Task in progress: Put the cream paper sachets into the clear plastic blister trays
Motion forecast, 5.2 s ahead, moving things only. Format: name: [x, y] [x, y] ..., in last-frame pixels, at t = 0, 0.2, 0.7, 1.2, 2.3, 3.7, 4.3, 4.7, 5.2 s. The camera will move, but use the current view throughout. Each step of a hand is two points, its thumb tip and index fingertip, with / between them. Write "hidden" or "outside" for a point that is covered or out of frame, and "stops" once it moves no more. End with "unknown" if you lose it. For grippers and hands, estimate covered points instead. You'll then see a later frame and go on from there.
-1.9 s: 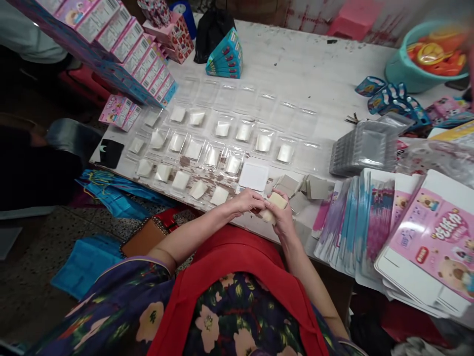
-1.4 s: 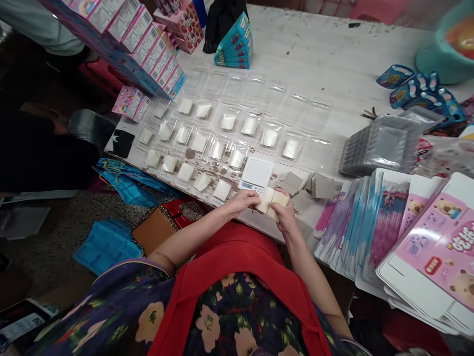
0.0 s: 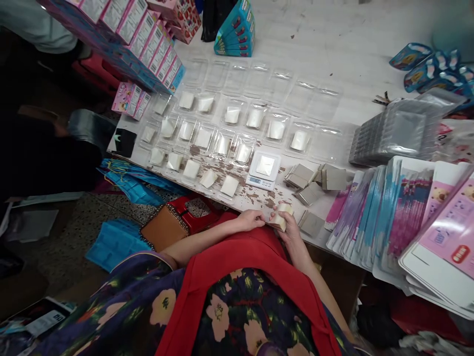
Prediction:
thick stack of cream paper sachets: [281, 217] [275, 215] [263, 213] [258, 205] [260, 204] [275, 216] [270, 211] [271, 214] [279, 205]
left hand: [263, 224]/[265, 223] [253, 215]/[255, 215] [254, 207]/[256, 206] [248, 207]/[250, 209] [251, 204]/[251, 206] [261, 159]/[263, 153] [246, 160]/[247, 159] [260, 159]/[264, 155] [269, 206]/[269, 204]
right hand: [278, 212]/[281, 203] [272, 211]/[275, 203] [260, 207]/[270, 202] [250, 199]/[266, 192] [253, 202]/[264, 188] [270, 210]/[280, 204] [263, 206]/[274, 200] [265, 208]/[275, 202] [273, 199]/[283, 194]

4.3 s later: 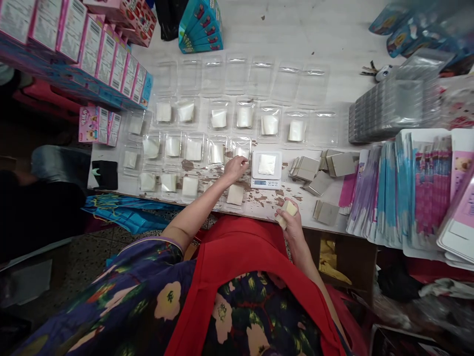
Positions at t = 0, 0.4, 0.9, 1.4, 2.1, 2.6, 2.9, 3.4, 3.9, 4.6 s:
thick stack of cream paper sachets: [287, 213] [288, 215] [296, 207] [292, 210] [285, 212] [285, 210] [285, 210] [285, 208] [281, 203] [262, 203]
left hand: [248, 163]/[248, 162] [261, 160]/[264, 154] [288, 211]/[286, 208] [282, 214]/[282, 216] [285, 209]/[280, 204] [282, 206]/[278, 203] [282, 204]/[280, 203] [274, 197]/[274, 196] [278, 202]/[273, 200] [255, 203]/[254, 199]
right hand: [279, 209]/[287, 200] [280, 210]/[288, 201] [289, 202]/[296, 192] [282, 206]/[292, 193] [271, 212]/[285, 196] [271, 209]/[284, 194] [272, 208]/[285, 194] [279, 205]/[287, 194] [274, 201]/[280, 189] [256, 201]/[261, 185]

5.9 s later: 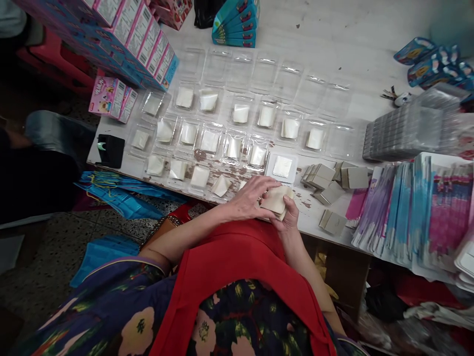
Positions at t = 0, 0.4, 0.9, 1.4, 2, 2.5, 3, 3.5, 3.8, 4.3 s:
thick stack of cream paper sachets: [276, 201] [273, 209] [290, 202] [290, 204] [292, 200] [288, 200] [289, 214] [301, 221] [304, 219] [297, 216]
left hand: [276, 216]/[281, 190] [275, 225]/[292, 188] [279, 204]/[282, 196] [280, 205]/[281, 208] [281, 198]/[281, 200] [280, 188]/[280, 192] [267, 174]/[267, 176] [282, 160]/[282, 162] [275, 155]/[275, 148] [271, 160]/[272, 157]
right hand: [283, 195]/[276, 186] [276, 199]/[273, 189] [286, 203]/[293, 186] [282, 204]/[290, 188] [287, 200]/[293, 185] [279, 202]/[288, 189] [282, 212]/[290, 201] [296, 217]/[302, 209] [298, 215]/[304, 208] [292, 212]/[297, 204]

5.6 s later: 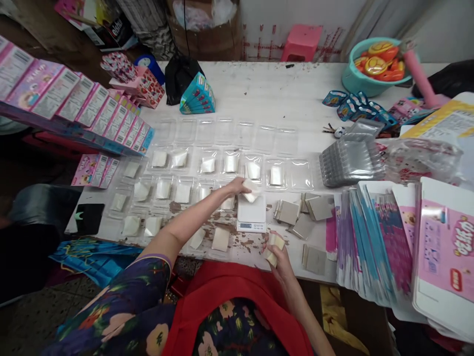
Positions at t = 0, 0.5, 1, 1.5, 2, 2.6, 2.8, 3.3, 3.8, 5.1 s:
thick stack of cream paper sachets: [274, 248] [276, 238] [278, 225] [271, 240] [281, 236] [283, 234] [284, 226] [274, 239] [269, 251] [268, 262]
small bunch of cream paper sachets: [251, 191] [265, 139] stops
left hand: [251, 190]/[252, 185] [264, 138]/[269, 137] [267, 181]/[268, 178] [253, 172]/[254, 169] [262, 136]/[266, 134] [260, 145]/[266, 140] [270, 183]/[272, 179] [264, 249]/[264, 247] [258, 256]/[259, 258] [243, 218]/[246, 217]
right hand: [268, 244]/[273, 233] [274, 235]/[274, 221] [273, 224]/[277, 213] [266, 234]/[272, 223] [278, 230]/[281, 220] [281, 225]/[284, 216] [280, 223]/[286, 213] [262, 238]/[275, 227] [259, 249]/[271, 234] [258, 262]/[266, 246]

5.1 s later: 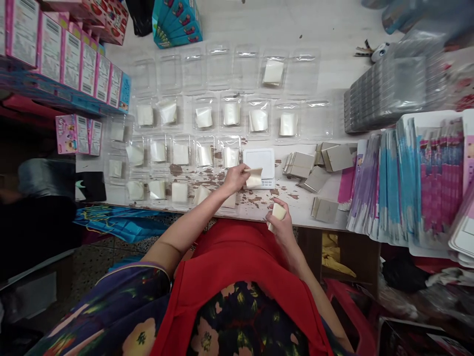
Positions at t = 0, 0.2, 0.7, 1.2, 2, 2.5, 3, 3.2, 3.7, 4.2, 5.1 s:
thick stack of cream paper sachets: [277, 215] [284, 214] [283, 215] [275, 214] [281, 211] [280, 209] [288, 210] [288, 210] [284, 209] [276, 211] [277, 213]
small bunch of cream paper sachets: [253, 177] [261, 165] stops
left hand: [249, 175]/[251, 174] [256, 162]/[259, 162] [245, 171]/[248, 169] [269, 222]/[266, 223] [265, 210]/[263, 209] [259, 184]/[260, 185] [255, 159]/[256, 160] [254, 159]/[255, 159] [244, 164]/[245, 162] [269, 216]/[268, 214] [272, 213]/[269, 213]
right hand: [267, 215]/[274, 201] [274, 215]/[282, 200] [275, 213]/[281, 202] [266, 212]/[274, 199] [271, 211]/[279, 197] [269, 210]/[276, 195] [279, 211]/[286, 198] [278, 210]/[286, 197] [274, 209]/[282, 197] [269, 209]/[276, 198] [268, 219]/[275, 197]

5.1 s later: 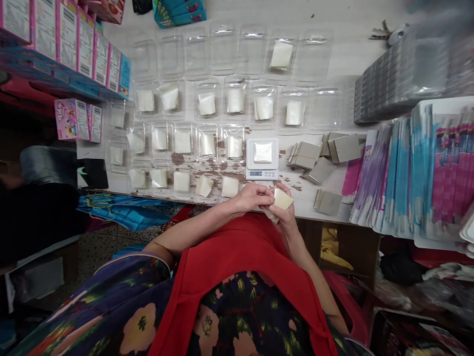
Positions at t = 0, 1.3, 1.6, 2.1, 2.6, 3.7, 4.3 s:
thick stack of cream paper sachets: [281, 202] [290, 201] [289, 200] [282, 199] [287, 197] [301, 181] [320, 170]
small bunch of cream paper sachets: [263, 151] [263, 151] [263, 151] [263, 151] [264, 153] [291, 96] [318, 57]
left hand: [275, 201]/[273, 201] [258, 148]/[259, 147] [250, 149]/[249, 144] [248, 158]/[250, 154] [260, 151]/[262, 144] [288, 92]/[287, 93] [316, 58]/[322, 47]
right hand: [271, 207]/[279, 186] [279, 202]/[288, 188] [278, 201]/[287, 188] [273, 199]/[281, 187] [277, 197]/[286, 186] [294, 179]/[300, 169] [324, 163]/[323, 154]

